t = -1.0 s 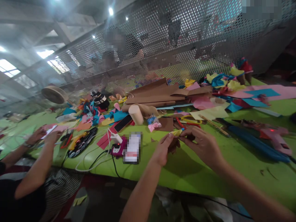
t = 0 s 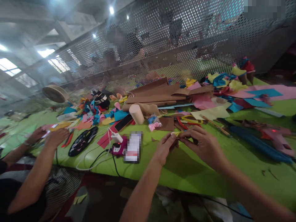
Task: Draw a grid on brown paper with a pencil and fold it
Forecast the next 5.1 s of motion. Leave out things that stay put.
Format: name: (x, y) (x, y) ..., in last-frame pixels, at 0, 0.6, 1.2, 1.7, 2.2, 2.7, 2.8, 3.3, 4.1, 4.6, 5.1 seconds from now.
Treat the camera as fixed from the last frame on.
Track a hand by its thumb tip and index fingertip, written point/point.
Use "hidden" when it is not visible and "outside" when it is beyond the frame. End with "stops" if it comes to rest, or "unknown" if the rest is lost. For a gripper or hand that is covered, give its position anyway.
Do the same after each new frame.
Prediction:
left hand: (175, 133)/(177, 138) (179, 136)/(176, 139) (172, 133)/(173, 137) (171, 133)/(177, 140) (170, 130)/(175, 139) (169, 130)/(175, 139) (170, 129)/(176, 140) (173, 132)/(177, 142) stops
right hand: (182, 137)/(180, 139) (180, 138)/(180, 140) (179, 139)/(182, 140) (179, 138)/(182, 134) (180, 141)/(180, 134) (182, 138)/(182, 140) (182, 138)/(182, 141) (179, 143)/(184, 141) stops

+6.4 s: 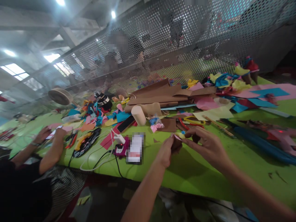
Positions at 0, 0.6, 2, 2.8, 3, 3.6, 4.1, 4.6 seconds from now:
left hand: (175, 132)/(177, 139) (175, 134)/(181, 140) (179, 137)/(181, 133) (181, 137)/(183, 134) (179, 136)/(182, 134) (182, 139)/(179, 130) (185, 142)/(178, 130) (183, 141)/(179, 135)

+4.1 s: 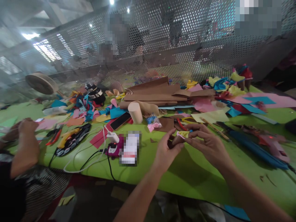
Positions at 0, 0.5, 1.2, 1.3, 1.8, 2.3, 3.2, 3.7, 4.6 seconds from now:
left hand: (185, 144)/(177, 131) (182, 143)/(177, 136) (180, 145)/(176, 135) (181, 145)/(176, 135) (179, 145)/(179, 138) (180, 143)/(179, 138) (176, 145)/(177, 136) (174, 147)/(177, 135) (174, 147)/(177, 134)

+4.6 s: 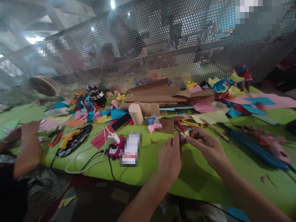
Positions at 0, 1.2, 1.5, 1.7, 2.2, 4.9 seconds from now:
left hand: (174, 148)/(177, 135) (178, 145)/(178, 134) (181, 144)/(179, 134) (181, 145)/(179, 134) (181, 142)/(178, 133) (183, 139)/(180, 143)
right hand: (186, 136)/(191, 141) (188, 135)/(190, 137) (188, 136)/(190, 138) (187, 136)/(188, 136) (191, 134)/(188, 134) (184, 143)/(183, 139)

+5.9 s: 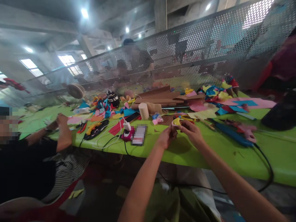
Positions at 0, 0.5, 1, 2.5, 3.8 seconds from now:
paper ice cream cone with yellow swirl: (175, 125) (176, 125) (177, 125) (176, 124) (181, 120)
left hand: (174, 123)/(174, 129) (174, 123)/(173, 130) (175, 123)/(174, 129) (173, 123)/(174, 128) (179, 129)/(177, 132)

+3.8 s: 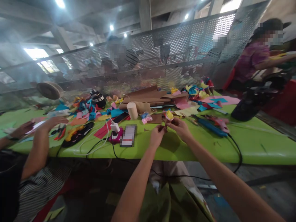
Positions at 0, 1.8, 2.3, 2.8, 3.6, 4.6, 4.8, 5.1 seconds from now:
small brown paper square: (156, 118) (156, 118) (156, 118) (161, 124) (169, 134) (170, 137) stops
yellow wooden pencil: (192, 120) (192, 120) (192, 120) (192, 120) (192, 120) (190, 112) (190, 110) (194, 123)
left hand: (167, 127)/(166, 130) (156, 123)/(158, 132) (174, 139)/(170, 145) (168, 133)/(169, 136) (165, 151)/(168, 143) (167, 153)/(171, 144) (168, 153)/(171, 145) (167, 150)/(169, 143)

